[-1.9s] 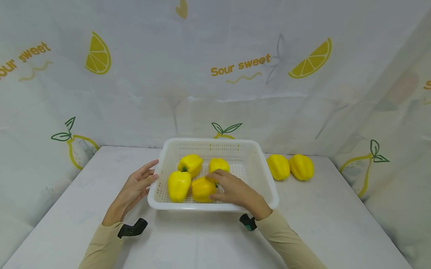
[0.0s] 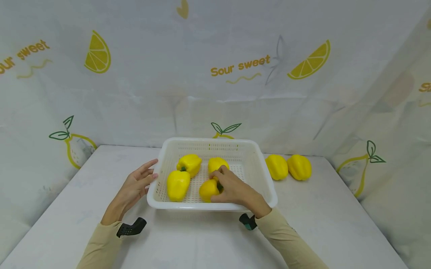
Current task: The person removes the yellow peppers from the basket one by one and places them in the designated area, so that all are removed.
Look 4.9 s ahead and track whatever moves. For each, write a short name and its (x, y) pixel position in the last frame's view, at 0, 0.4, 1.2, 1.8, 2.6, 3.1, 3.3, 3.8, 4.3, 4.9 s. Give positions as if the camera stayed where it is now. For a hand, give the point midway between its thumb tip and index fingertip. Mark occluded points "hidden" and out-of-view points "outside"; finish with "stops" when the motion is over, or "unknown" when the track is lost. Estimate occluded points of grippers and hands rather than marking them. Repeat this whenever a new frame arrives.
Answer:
yellow bell pepper: (210, 191) (215, 188) (215, 187) (220, 184) (235, 177) (239, 175) (240, 174) (249, 170) (261, 164) (271, 162)
right hand: (215, 190) (215, 187) (217, 186) (223, 184) (237, 177) (244, 174) (244, 173) (253, 169) (266, 163) (276, 160)

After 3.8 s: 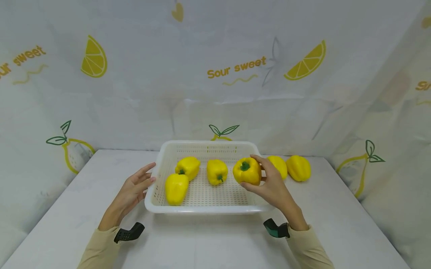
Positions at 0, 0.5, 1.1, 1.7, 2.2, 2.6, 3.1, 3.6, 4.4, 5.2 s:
yellow bell pepper: (247, 172) (259, 166) (269, 163) (277, 163) (287, 162) (292, 163) (300, 163) (311, 163) (322, 163) (325, 168)
right hand: (251, 170) (264, 164) (275, 161) (283, 161) (294, 159) (299, 159) (306, 159) (318, 158) (330, 158) (332, 161)

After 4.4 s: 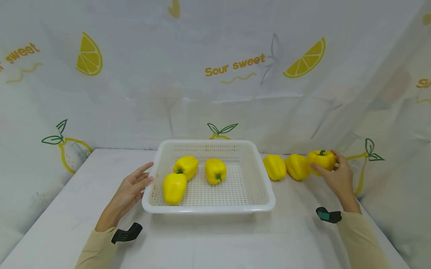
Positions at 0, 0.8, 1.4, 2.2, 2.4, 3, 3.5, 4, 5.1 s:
yellow bell pepper: (321, 162) (324, 166) (325, 171) (323, 170) (324, 170) (321, 169) stops
right hand: (329, 157) (332, 160) (332, 165) (334, 167) (334, 167) (331, 165) (331, 165) (331, 165) (324, 161)

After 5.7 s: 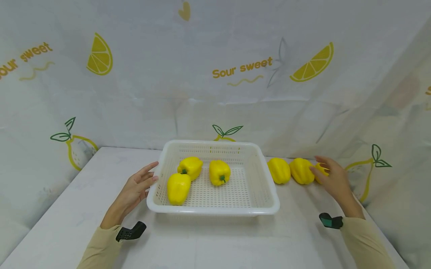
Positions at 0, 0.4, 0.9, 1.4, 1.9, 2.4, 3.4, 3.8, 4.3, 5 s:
right hand: (319, 162) (312, 160) (302, 158) (286, 151) (272, 147) (263, 147) (240, 149) (234, 153) (226, 160) (224, 171)

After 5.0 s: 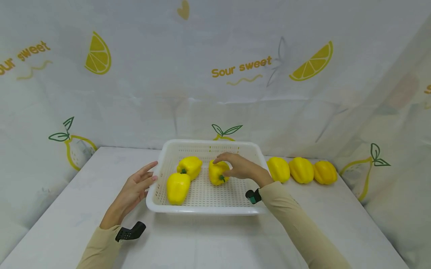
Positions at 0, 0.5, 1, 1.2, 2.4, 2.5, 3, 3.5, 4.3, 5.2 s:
yellow bell pepper: (219, 173) (219, 172) (220, 172) (220, 172) (225, 176) (226, 177) (226, 177) (228, 170) (242, 166) (257, 164)
right hand: (223, 171) (224, 174) (226, 172) (227, 172) (229, 177) (229, 178) (227, 177) (228, 170) (243, 164) (259, 161)

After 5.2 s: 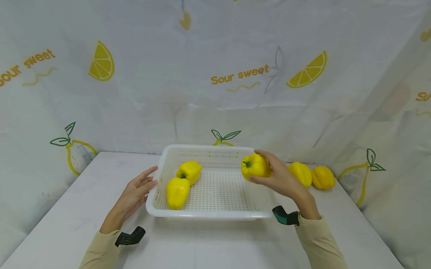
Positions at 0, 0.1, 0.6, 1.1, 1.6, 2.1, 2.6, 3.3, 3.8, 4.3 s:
yellow bell pepper: (255, 167) (257, 168) (266, 171) (271, 172) (277, 172) (281, 172) (288, 170) (299, 171) (311, 172) (318, 175)
right hand: (257, 165) (259, 164) (268, 167) (277, 169) (283, 171) (288, 171) (294, 169) (308, 169) (320, 170) (327, 172)

